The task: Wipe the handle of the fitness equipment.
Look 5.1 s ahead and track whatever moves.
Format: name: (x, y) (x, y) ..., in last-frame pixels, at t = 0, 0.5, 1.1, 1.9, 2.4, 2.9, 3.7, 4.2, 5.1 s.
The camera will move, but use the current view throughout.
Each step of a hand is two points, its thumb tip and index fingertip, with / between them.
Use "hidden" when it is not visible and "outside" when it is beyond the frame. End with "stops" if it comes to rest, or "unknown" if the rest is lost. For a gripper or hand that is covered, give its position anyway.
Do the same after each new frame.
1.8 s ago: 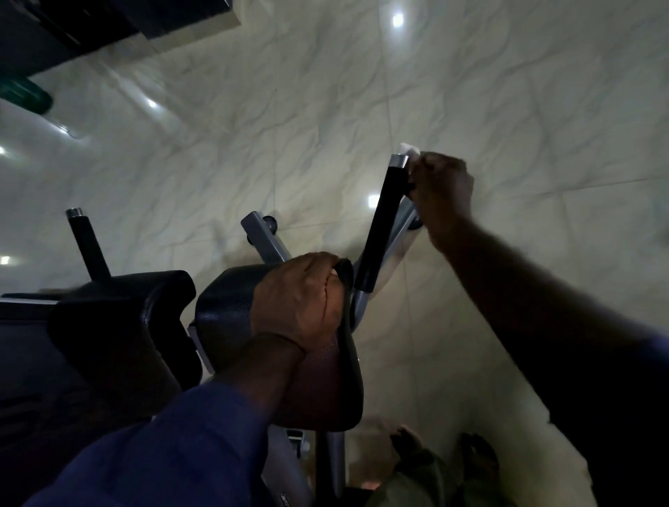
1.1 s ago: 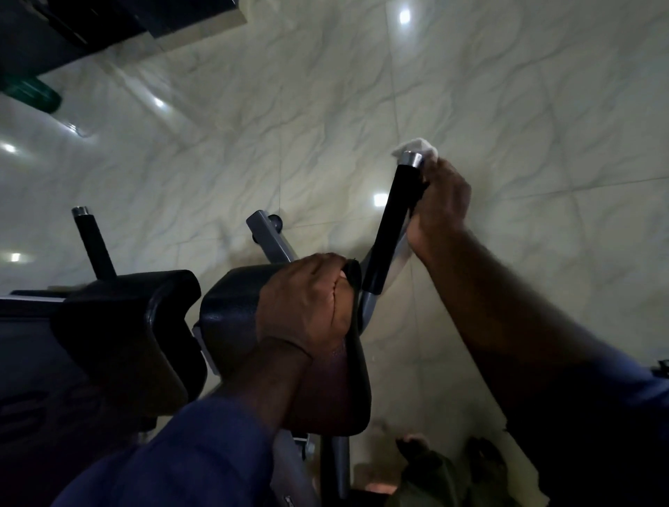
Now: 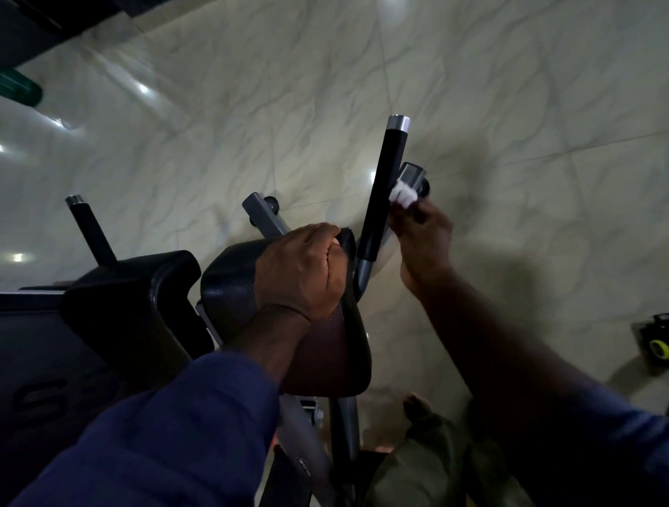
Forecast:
white cleaning wipe: (403, 194) (394, 213) (388, 250) hidden hidden (347, 206) (366, 179) (385, 169) (420, 150)
left hand: (332, 243)/(334, 235) (332, 243)/(336, 236) (331, 242)/(334, 238) (332, 243)/(332, 244) (332, 247)/(329, 253) (333, 245)/(332, 251) (343, 247)/(333, 241) (343, 245)/(334, 244) (342, 245)/(335, 247)
right hand: (385, 222)/(383, 219) (391, 212)/(368, 215) (380, 253)/(365, 259) (391, 179)/(380, 175) (372, 229)/(370, 237) (373, 246)/(363, 258) (371, 177)/(371, 171) (378, 139)/(382, 130) (408, 146)/(403, 146)

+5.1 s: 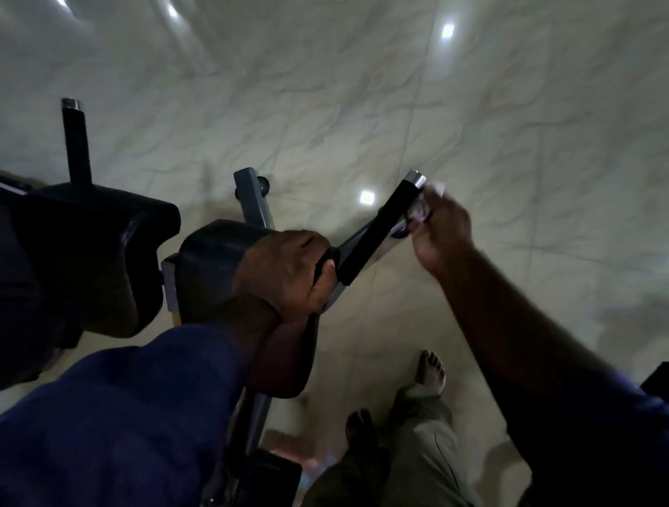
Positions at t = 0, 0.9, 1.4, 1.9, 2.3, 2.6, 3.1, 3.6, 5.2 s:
white cleaning wipe: (422, 205) (418, 193) (413, 177) (408, 162) outside outside outside outside outside
left hand: (329, 262)/(320, 260) (327, 264)/(319, 252) (402, 215)/(384, 221) (391, 193)/(387, 196) outside outside outside outside unknown
right hand: (414, 197)/(410, 196) (410, 195)/(401, 182) (399, 178)/(391, 184) (404, 155)/(399, 160) outside outside outside outside outside

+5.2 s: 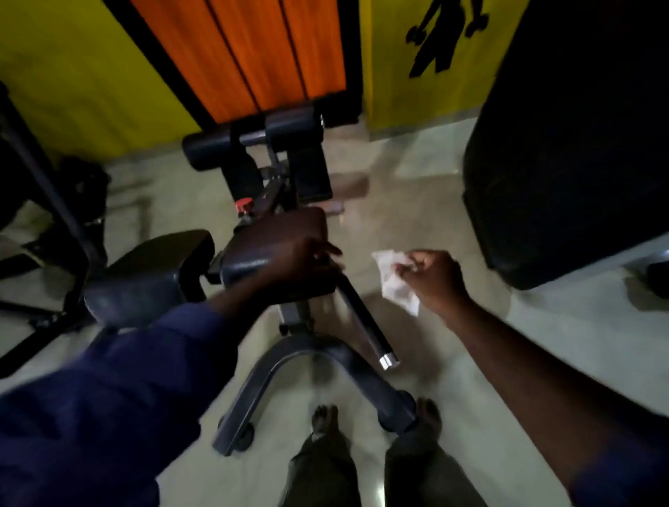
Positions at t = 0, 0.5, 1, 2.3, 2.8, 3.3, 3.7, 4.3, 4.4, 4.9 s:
white cleaning wipe: (396, 280) (380, 301) (363, 321) (338, 296) (341, 299) (335, 300) (349, 294) (355, 273) (361, 290) (359, 302)

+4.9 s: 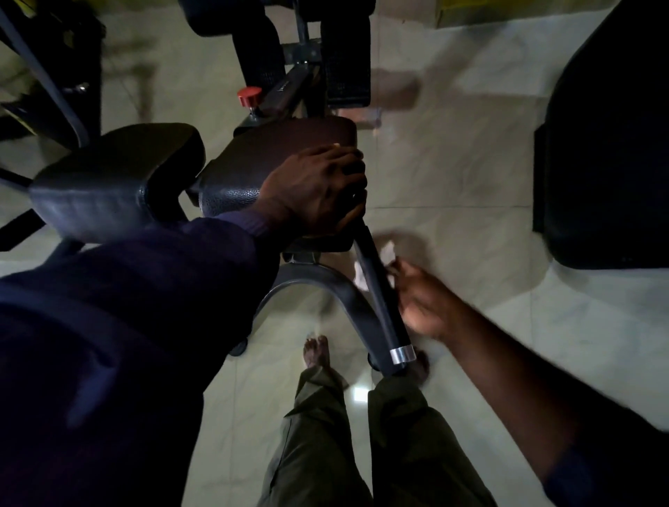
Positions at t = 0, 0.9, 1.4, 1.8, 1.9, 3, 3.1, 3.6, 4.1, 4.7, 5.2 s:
white cleaning wipe: (376, 267) (356, 276) (363, 301) (365, 298) (366, 298) (399, 337) (397, 337) (402, 336) (391, 348) (406, 353) (374, 280)
right hand: (382, 289)/(374, 277) (374, 285)/(364, 285) (383, 313)/(374, 315) unknown

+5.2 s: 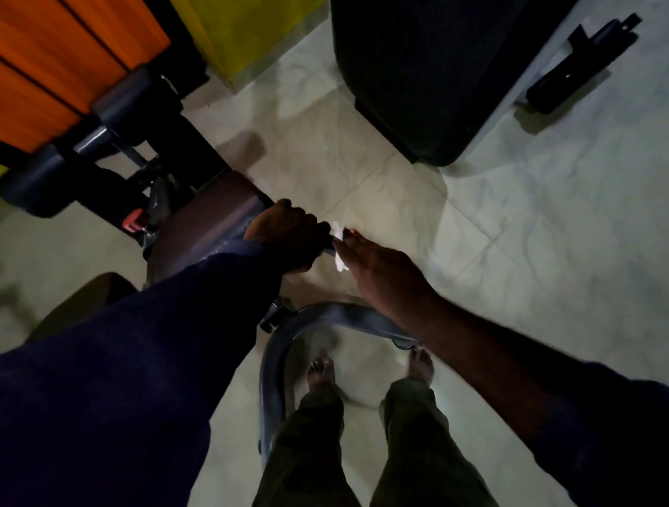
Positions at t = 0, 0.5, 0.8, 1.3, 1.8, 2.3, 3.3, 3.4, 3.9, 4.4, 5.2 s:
white cleaning wipe: (340, 248) (649, 212) outside hidden hidden outside outside outside outside outside outside
left hand: (324, 244)/(315, 235) (526, 193)/(520, 185) unknown
right hand: (363, 265)/(348, 248) outside/(646, 184) unknown

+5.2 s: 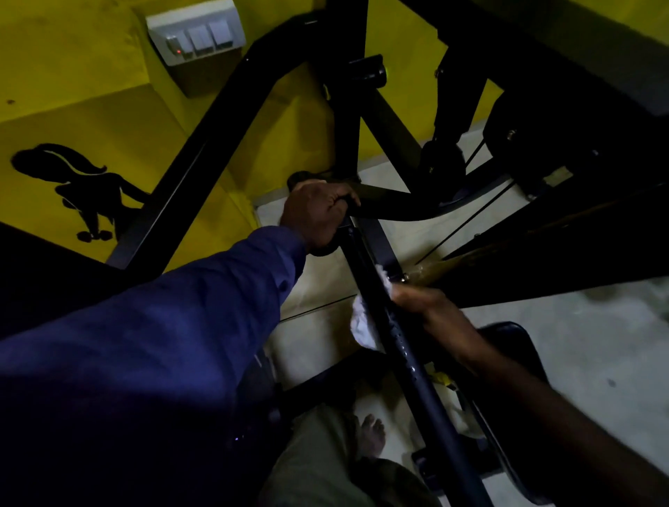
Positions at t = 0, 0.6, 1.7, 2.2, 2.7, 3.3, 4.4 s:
white cleaning wipe: (368, 314) (397, 333) (384, 316) (425, 414) (440, 454) (385, 286) (428, 415)
left hand: (342, 197)/(357, 202) (343, 201)/(358, 207) (342, 201)/(355, 207) (344, 262)/(356, 242) (365, 325)/(370, 290) (343, 318)/(361, 288) (399, 352)/(402, 325)
right hand: (385, 297)/(369, 298) (413, 389)/(386, 368) (397, 371)/(367, 337) (427, 432)/(404, 399) (459, 504)/(420, 486) (393, 312)/(386, 289) (457, 455)/(423, 423)

